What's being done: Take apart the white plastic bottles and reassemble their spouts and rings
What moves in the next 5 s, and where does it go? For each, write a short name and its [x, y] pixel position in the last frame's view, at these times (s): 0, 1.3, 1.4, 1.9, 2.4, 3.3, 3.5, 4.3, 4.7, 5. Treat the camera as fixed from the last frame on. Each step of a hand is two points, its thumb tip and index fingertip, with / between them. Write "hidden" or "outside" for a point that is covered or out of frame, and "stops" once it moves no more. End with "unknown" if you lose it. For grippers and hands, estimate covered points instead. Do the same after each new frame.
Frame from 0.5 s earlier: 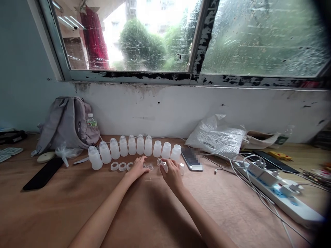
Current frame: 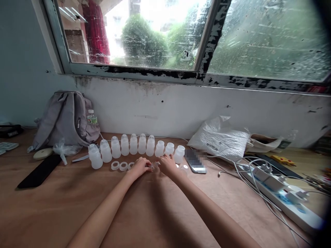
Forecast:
white plastic bottle: [150, 147] [150, 147] [150, 147] [150, 149] [144, 182] [147, 201] [144, 206] [148, 197] [149, 194] [140, 183]
clear dome cap: [151, 138] [151, 138] [151, 138] [155, 153] [162, 178] [169, 192] [168, 196] [166, 187] [168, 188] [176, 175]
white screw ring: [151, 141] [151, 141] [151, 141] [153, 156] [155, 178] [163, 194] [162, 198] [161, 189] [162, 189] [153, 178]
left hand: [152, 170]/[152, 166] [133, 169]/[136, 162] [131, 171]/[134, 163] [129, 169]/[131, 159] [144, 189]/[142, 174] [151, 192]/[154, 203] [147, 193]/[151, 209] [152, 196]/[152, 195] [148, 197]/[152, 183] [141, 187]/[143, 175]
right hand: [161, 164]/[158, 163] [157, 148]/[155, 141] [156, 144]/[154, 136] [150, 144]/[151, 138] [158, 175]/[160, 172] [172, 184]/[170, 193] [172, 189]/[168, 196] [169, 175]/[172, 191] [169, 174]/[173, 189] [175, 172]/[181, 180]

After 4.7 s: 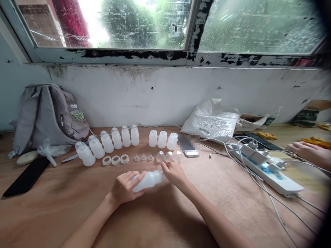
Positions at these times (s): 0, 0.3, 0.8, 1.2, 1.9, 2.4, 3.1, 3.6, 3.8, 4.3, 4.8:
white plastic bottle: [144, 183] [135, 174] [138, 177] [139, 178] [145, 191] [138, 184] [137, 182] [135, 166] [132, 166] [135, 167] [135, 162]
clear dome cap: [161, 176] [169, 162] [179, 165] stops
white screw ring: [157, 177] [147, 168] [150, 171] [150, 170] [159, 178] [153, 173] [152, 172] [152, 167] [149, 176] [147, 180] [147, 180]
clear silicone spout: hidden [153, 166] [156, 169] [156, 168] [164, 176] [159, 169] [158, 169] [157, 164] [153, 175] [151, 176] [148, 177]
left hand: [143, 187]/[146, 174] [135, 178]/[136, 167] [138, 181]/[139, 169] [140, 183]/[139, 169] [143, 178]/[149, 194] [135, 172]/[142, 188] [135, 171]/[140, 186] [133, 168]/[137, 172] [136, 171]/[134, 167] [137, 174]/[133, 167] [133, 171]/[128, 159]
right hand: [163, 162]/[167, 176] [168, 159]/[174, 166] [175, 161]/[179, 158] [152, 172]/[152, 165] [155, 172]/[160, 179] [162, 164]/[160, 170] [162, 163]/[165, 172] [162, 164]/[160, 165] [155, 171]/[154, 174] [143, 165]/[141, 160] [138, 153]/[140, 155]

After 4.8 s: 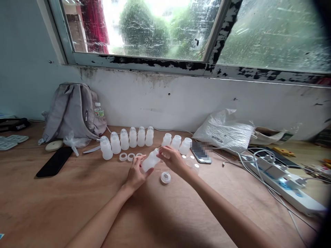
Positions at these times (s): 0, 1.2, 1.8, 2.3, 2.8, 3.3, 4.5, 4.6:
white plastic bottle: [151, 161] [159, 138] stops
white screw ring: [165, 178] [165, 178] [158, 180] [160, 181] [158, 181] [122, 162] stops
clear silicone spout: [165, 176] [165, 176] hidden hidden [161, 178] [155, 164] [152, 164] [152, 164]
left hand: [152, 168]/[146, 157] [150, 173]/[153, 164] [156, 185]/[161, 174] [161, 189]/[161, 178] [157, 187]/[160, 178] [124, 167]/[120, 162] [120, 168]/[113, 159] [119, 167]/[112, 158]
right hand: [159, 152]/[159, 154] [160, 156]/[164, 157] [159, 174]/[160, 179] [156, 178]/[164, 182] [159, 175]/[163, 177] [158, 167]/[154, 163] [153, 132]/[152, 124] [152, 131]/[151, 127]

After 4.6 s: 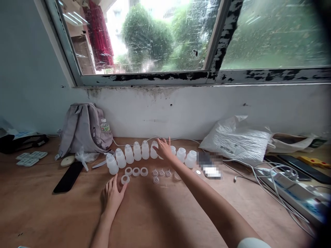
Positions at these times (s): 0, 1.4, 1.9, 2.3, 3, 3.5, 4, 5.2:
white plastic bottle: [154, 151] [156, 200] [153, 193] [157, 195] [165, 210] [159, 204] [161, 202] [159, 190]
clear dome cap: [155, 143] [209, 182] [194, 184] stops
white screw ring: [154, 146] [167, 194] [162, 184] [168, 189] [178, 202] [172, 195] [173, 194] hidden
clear silicone spout: hidden [172, 191] [166, 179] [173, 186] [183, 199] [178, 190] [179, 190] hidden
left hand: [125, 183]/[117, 174] [155, 193]/[160, 195] [151, 187]/[156, 187] [159, 196]/[159, 188] [165, 201]/[167, 204] [157, 194]/[162, 199] [158, 191]/[163, 198] [163, 191]/[163, 179]
right hand: [154, 146]/[154, 141] [204, 180]/[206, 178] [190, 183]/[190, 179] [184, 185]/[184, 178] [172, 197]/[177, 201] [184, 188]/[181, 191] [181, 187]/[182, 193] unknown

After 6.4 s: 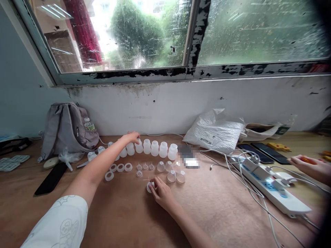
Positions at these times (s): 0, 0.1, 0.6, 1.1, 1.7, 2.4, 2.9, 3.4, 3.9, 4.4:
white screw ring: [150, 187] [150, 187] [150, 187] [146, 186] [137, 185] [126, 178] [120, 175] stops
clear silicone spout: [153, 185] [153, 185] [152, 184] [150, 187] [142, 185] [146, 175] stops
left hand: [140, 141]/[140, 138] [140, 141]/[140, 139] [146, 142]/[146, 137] [140, 190]/[142, 178] [136, 190]/[140, 179] [128, 180]/[127, 173] [122, 177]/[119, 171] [122, 176]/[121, 167] [123, 159]/[125, 151] [112, 181]/[113, 175]
right hand: [152, 185]/[150, 185] [152, 185]/[150, 185] [150, 188]/[150, 184] [150, 190]/[149, 187] [143, 188]/[140, 184] [149, 179]/[146, 173] [148, 174]/[147, 170] [147, 174]/[146, 171] [149, 173]/[148, 171] [150, 174]/[148, 172]

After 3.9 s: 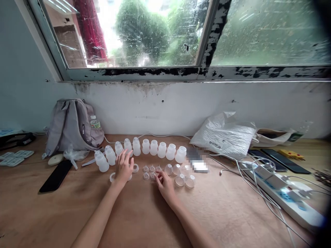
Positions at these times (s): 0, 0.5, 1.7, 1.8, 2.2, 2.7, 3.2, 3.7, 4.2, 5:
white plastic bottle: [137, 148] [137, 148] [136, 167] [137, 182] [145, 189] [152, 195] [147, 201] [150, 200] [151, 198] [156, 201]
clear dome cap: [136, 140] [136, 140] [129, 165] [133, 177] [146, 180] [156, 176] [156, 174] [175, 174] [172, 178] [171, 176]
white screw ring with spout: [136, 143] [136, 143] hidden hidden [146, 184] [155, 181] [154, 181] [152, 179] [150, 180] [162, 188]
left hand: [131, 160]/[133, 152] [118, 183]/[119, 176] [134, 165]/[134, 157] [136, 176]/[137, 169] [151, 190]/[143, 174] [159, 200]/[157, 191] [146, 200]/[157, 200] [152, 196]/[159, 190] [158, 196]/[158, 192] [161, 208]/[163, 199]
right hand: [157, 175]/[155, 173] [158, 177]/[155, 175] [159, 177]/[155, 174] [159, 177]/[156, 174] [159, 185]/[156, 174] [155, 183]/[156, 175] [161, 176]/[155, 171] [171, 175]/[175, 169] [166, 179]/[167, 168] [154, 186]/[155, 187]

